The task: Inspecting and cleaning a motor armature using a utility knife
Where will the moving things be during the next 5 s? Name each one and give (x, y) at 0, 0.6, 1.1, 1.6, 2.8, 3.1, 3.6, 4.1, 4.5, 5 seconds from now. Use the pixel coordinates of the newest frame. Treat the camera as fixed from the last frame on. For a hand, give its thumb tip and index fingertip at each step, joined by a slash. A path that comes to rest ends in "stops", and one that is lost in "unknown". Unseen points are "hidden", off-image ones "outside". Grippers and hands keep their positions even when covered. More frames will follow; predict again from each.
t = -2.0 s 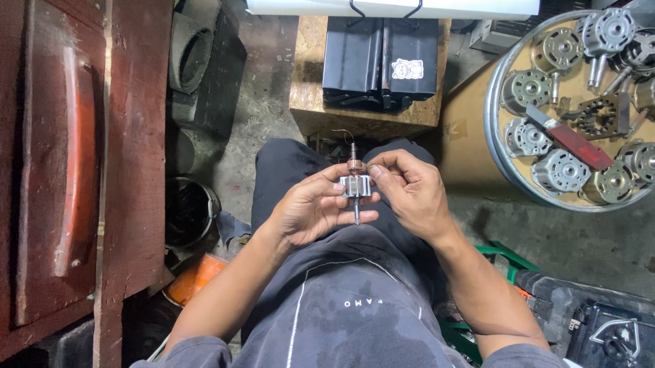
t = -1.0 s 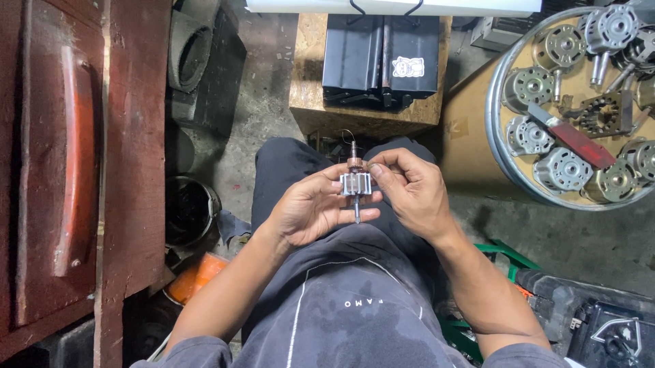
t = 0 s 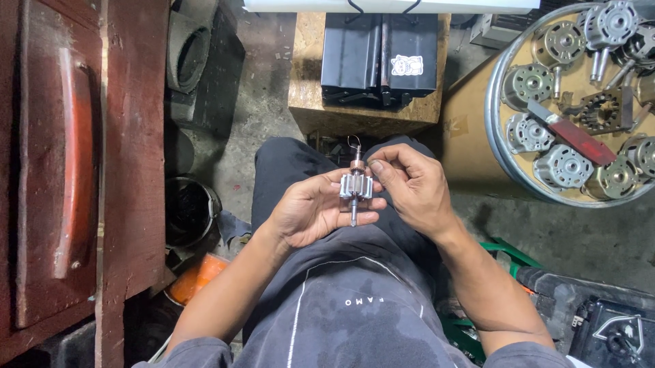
right hand: (373, 162)/(367, 163) (374, 157)/(369, 159) (371, 157)/(366, 157) (373, 157)/(368, 157) (372, 170)/(362, 168) (380, 175)/(363, 171) (388, 176)/(375, 173) (382, 167)/(379, 161) (382, 165)/(379, 165) (379, 161)/(376, 160)

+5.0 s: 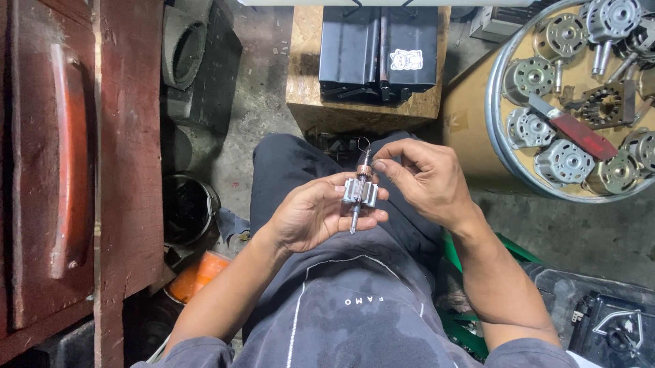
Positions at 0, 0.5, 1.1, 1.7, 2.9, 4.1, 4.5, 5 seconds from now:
small metal motor armature: (360, 191) (361, 190) (355, 184) (355, 182) (353, 170) (349, 165) (355, 166) (361, 171)
left hand: (343, 193)/(377, 178) (345, 192)/(375, 177) (342, 187)/(365, 164) (340, 185)/(368, 164) (336, 175)/(360, 153) (328, 168)/(354, 140) (337, 168)/(360, 145) (343, 170)/(368, 148)
right hand: (377, 160)/(375, 159) (371, 158)/(368, 160) (374, 173)/(361, 169) (388, 172)/(367, 174) (376, 166)/(365, 160) (371, 157)/(364, 150) (377, 161)/(370, 156) (384, 160)/(376, 154)

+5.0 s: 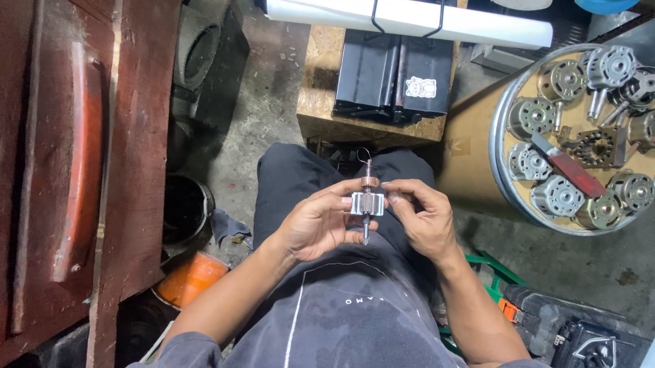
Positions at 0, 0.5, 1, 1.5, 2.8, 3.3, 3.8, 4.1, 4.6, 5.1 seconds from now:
small metal motor armature: (367, 203) (369, 201) (368, 194) (377, 152) (378, 148) (378, 149) stops
left hand: (351, 203)/(376, 181) (355, 201)/(373, 178) (353, 194)/(370, 170) (361, 152)/(384, 126) (363, 144)/(383, 122) (362, 145)/(383, 124) (358, 144)/(380, 125) (356, 144)/(379, 126) stops
right hand: (390, 194)/(383, 188) (385, 190)/(380, 182) (387, 189)/(387, 168) (401, 153)/(402, 133) (397, 151)/(398, 119) (397, 153)/(393, 124) (397, 155)/(394, 127) stops

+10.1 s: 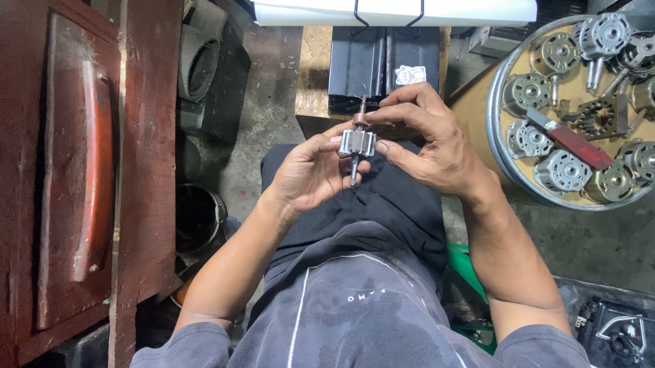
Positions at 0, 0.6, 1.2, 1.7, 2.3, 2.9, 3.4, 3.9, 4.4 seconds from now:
small metal motor armature: (357, 143) (357, 143) (359, 142) (359, 143) (359, 147) (352, 153) (349, 157) (345, 162) (342, 166)
left hand: (338, 142)/(363, 121) (338, 142)/(363, 121) (338, 142)/(364, 120) (338, 141)/(364, 120) (340, 145)/(367, 121) (333, 151)/(365, 125) (330, 156)/(365, 131) (351, 186)/(354, 137) (355, 182)/(344, 144)
right hand: (376, 145)/(370, 115) (377, 146)/(371, 118) (379, 144)/(372, 118) (379, 144)/(372, 119) (379, 149)/(380, 120) (377, 157)/(365, 131) (386, 154)/(380, 143) (373, 164)/(363, 152) (378, 165)/(352, 160)

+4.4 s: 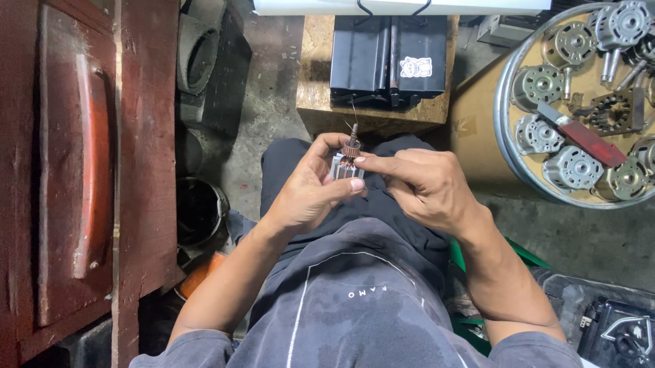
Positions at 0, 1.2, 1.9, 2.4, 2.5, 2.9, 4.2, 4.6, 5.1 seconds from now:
left hand: (360, 183)/(349, 144) (338, 193)/(361, 155) (330, 186)/(359, 150) (334, 164)/(357, 136) (333, 161)/(356, 137) (335, 157)/(359, 136) (340, 144)/(344, 146) (335, 139)/(342, 146) (341, 144)/(343, 149)
right hand: (385, 167)/(357, 162) (383, 173)/(373, 170) (382, 171)/(367, 170) (381, 170)/(373, 162) (381, 171)/(373, 162) (380, 173)/(372, 165) (370, 174)/(364, 161) (350, 184)/(352, 154) (353, 177)/(352, 162)

